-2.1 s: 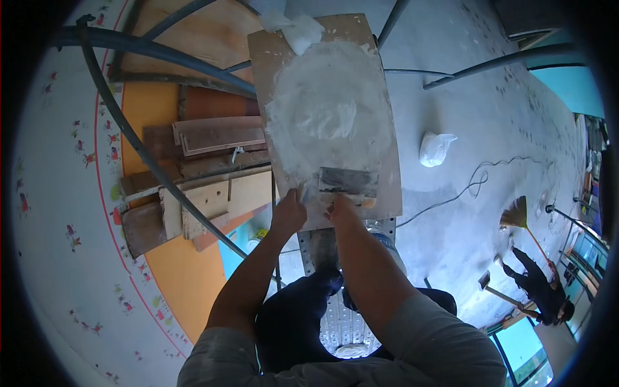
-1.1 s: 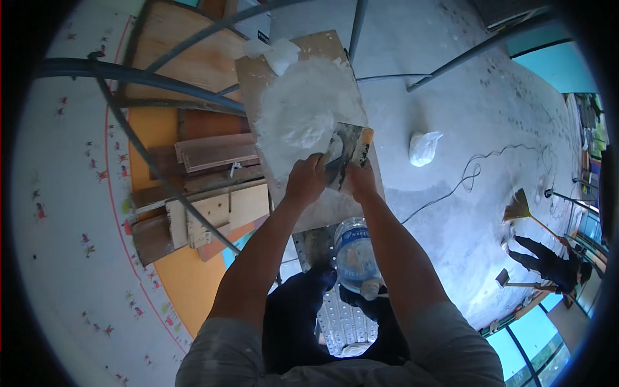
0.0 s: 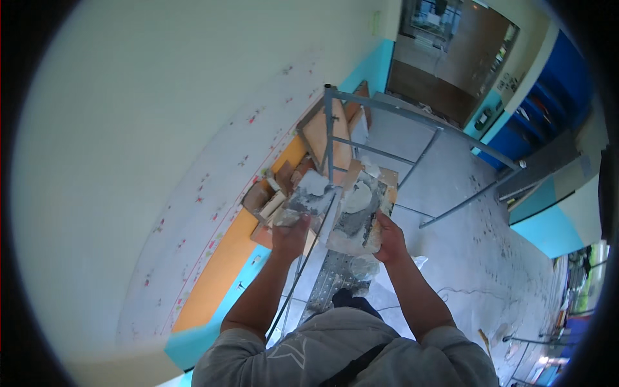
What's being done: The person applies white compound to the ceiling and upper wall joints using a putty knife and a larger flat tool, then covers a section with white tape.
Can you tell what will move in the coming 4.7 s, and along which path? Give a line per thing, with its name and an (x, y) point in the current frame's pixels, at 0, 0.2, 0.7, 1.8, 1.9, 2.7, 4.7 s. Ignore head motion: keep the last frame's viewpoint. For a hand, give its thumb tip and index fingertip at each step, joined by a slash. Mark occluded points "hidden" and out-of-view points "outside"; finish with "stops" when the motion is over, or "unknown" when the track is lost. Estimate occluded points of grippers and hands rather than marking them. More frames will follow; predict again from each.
metal putty knife: (305, 205) (289, 237) (201, 286) (184, 317) (187, 322) hidden hidden
wide scraper with orange handle: (362, 209) (326, 218) (242, 256) (205, 271) (202, 267) (195, 244) (156, 306)
left hand: (304, 215)/(303, 204) (290, 255)/(287, 236) (205, 299)/(194, 282) (190, 330)/(183, 323) (185, 330)/(180, 326) unknown
right hand: (379, 211)/(366, 207) (339, 217)/(326, 212) (252, 251)/(240, 249) (207, 259)/(209, 265) (204, 255)/(204, 258) (206, 240)/(206, 245) (167, 303)/(159, 300)

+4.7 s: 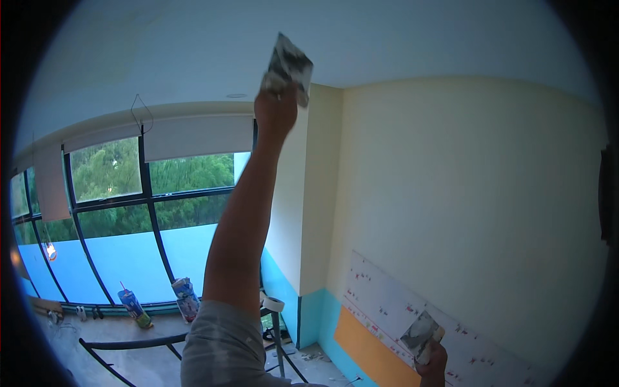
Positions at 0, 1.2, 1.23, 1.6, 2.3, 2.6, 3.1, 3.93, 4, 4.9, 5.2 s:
metal putty knife: (289, 68) hidden hidden (313, 62) (376, 315) (342, 310) (353, 297) outside outside (213, 9) (329, 207)
wide scraper with orange handle: (423, 335) (431, 354) (431, 354) (422, 354) (406, 317) (406, 313) (391, 308) (390, 324) (391, 326) (391, 335) (386, 338)
left hand: (298, 86)/(289, 93) outside outside (299, 52)/(299, 55) (361, 327)/(373, 315) (332, 312)/(334, 303) (344, 294)/(336, 283) outside outside (215, 8)/(190, 15) (316, 187)/(319, 184)
right hand: (425, 346)/(426, 338) (433, 364)/(431, 364) (432, 366)/(432, 364) (424, 362)/(425, 355) (416, 317)/(412, 314) (411, 319)/(413, 316) (386, 323)/(394, 315) (395, 333)/(404, 328) (395, 335)/(400, 330) (399, 343)/(398, 338) (395, 342)/(387, 341)

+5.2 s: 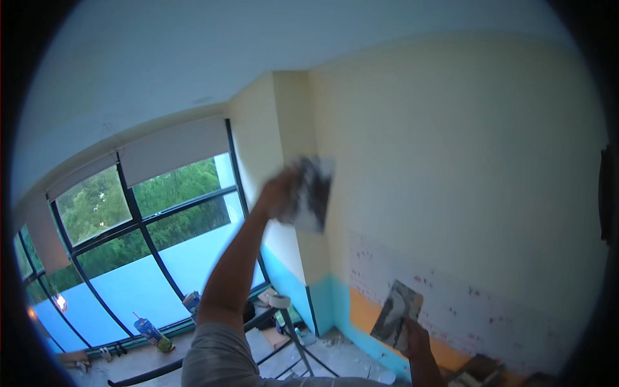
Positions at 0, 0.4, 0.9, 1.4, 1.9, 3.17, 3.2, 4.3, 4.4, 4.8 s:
metal putty knife: (309, 193) (361, 316) (370, 300) (299, 114) (251, 5) (383, 167) (390, 193) (412, 331) (410, 327) (432, 325)
wide scraper with orange handle: (398, 314) (395, 325) (405, 315) (414, 315) (453, 320) (445, 339) (443, 336) (467, 353) (469, 354) (445, 353)
left hand: (291, 176)/(295, 171) (371, 295)/(371, 301) (360, 296)/(357, 276) (294, 126)/(284, 118) outside (362, 140)/(371, 140) (377, 172)/(385, 172) (396, 332)/(406, 327) (395, 334)/(406, 330) (415, 330)/(427, 326)
right hand: (407, 317)/(399, 317) (407, 323)/(401, 318) (407, 319)/(413, 314) (420, 322)/(421, 319) (451, 335)/(455, 332) (448, 346)/(445, 342) (447, 342)/(442, 340) (469, 352)/(471, 349) (472, 353)/(473, 349) (437, 348)/(444, 350)

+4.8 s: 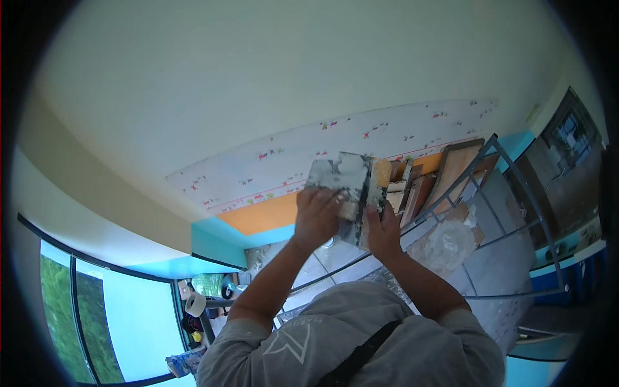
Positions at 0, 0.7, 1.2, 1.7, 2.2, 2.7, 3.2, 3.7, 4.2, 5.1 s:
metal putty knife: (335, 186) (347, 212) (405, 208) (422, 239) (415, 243) (427, 242) (427, 242) (423, 247) (415, 247) (320, 254)
wide scraper with orange handle: (366, 193) (385, 219) (420, 233) (421, 263) (417, 259) (429, 255) stops
left hand: (331, 209)/(342, 195) (351, 190)/(350, 194) (415, 208)/(408, 205) (429, 244)/(423, 237) (415, 258)/(415, 252) (358, 264)/(357, 264) (387, 262)/(384, 262) (411, 254)/(405, 255) (407, 258)/(402, 258) (302, 252)/(303, 252)
right hand: (371, 203)/(375, 198) (413, 211)/(396, 209) (451, 231)/(444, 229) (430, 264)/(424, 270) (416, 301)/(416, 305) (426, 292)/(420, 301) (416, 299)/(420, 300) (423, 306)/(427, 306) (424, 301)/(426, 304) (417, 267)/(419, 269)

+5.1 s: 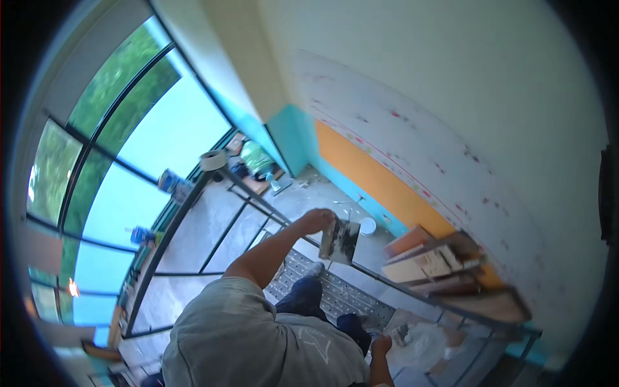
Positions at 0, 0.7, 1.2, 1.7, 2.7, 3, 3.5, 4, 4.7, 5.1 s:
metal putty knife: (339, 240) (209, 192) (212, 174) (90, 153) hidden hidden hidden hidden (223, 170) (217, 192)
roll of white tape: (214, 161) (214, 163) (258, 101) outside hidden hidden hidden hidden (268, 110) (291, 172)
left hand: (333, 217)/(335, 219) (219, 176)/(218, 167) (260, 126)/(257, 109) (245, 50)/(236, 14) unknown
right hand: (383, 332)/(382, 335) (386, 275)/(388, 270) (376, 187)/(383, 182) (285, 14)/outside unknown

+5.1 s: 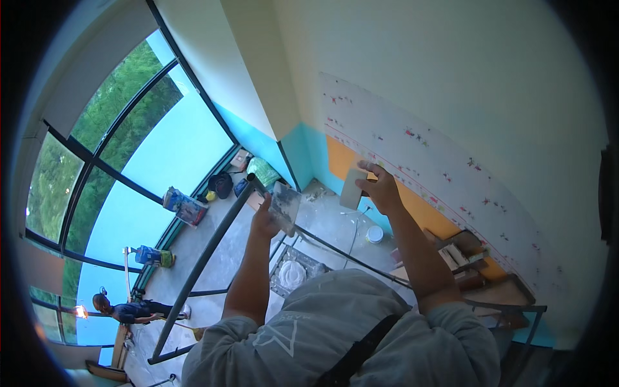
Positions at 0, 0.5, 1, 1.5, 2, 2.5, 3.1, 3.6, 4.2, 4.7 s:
metal putty knife: (284, 208) (311, 202) (266, 206) (273, 193) (241, 183) (248, 176) (237, 174) stops
roll of white tape: (353, 189) (346, 210) (334, 212) (328, 209) (339, 214) (348, 225) (339, 221) (316, 214) (308, 206) (269, 184)
left hand: (267, 193)/(281, 192) (314, 218)/(320, 205) (306, 212)/(312, 206) (304, 210)/(312, 201) (237, 174)/(237, 177) (248, 173)/(238, 179) (251, 170)/(243, 171) (311, 219)/(309, 209) (308, 215)/(298, 199) (277, 196)/(278, 185)
right hand: (358, 179)/(359, 164) (346, 206)/(345, 185) (335, 208)/(333, 183) (327, 204)/(327, 179) (339, 209)/(344, 184) (351, 220)/(359, 198) (342, 213)/(352, 193) (323, 202)/(337, 181) (319, 203)/(329, 171) (320, 196)/(327, 172)

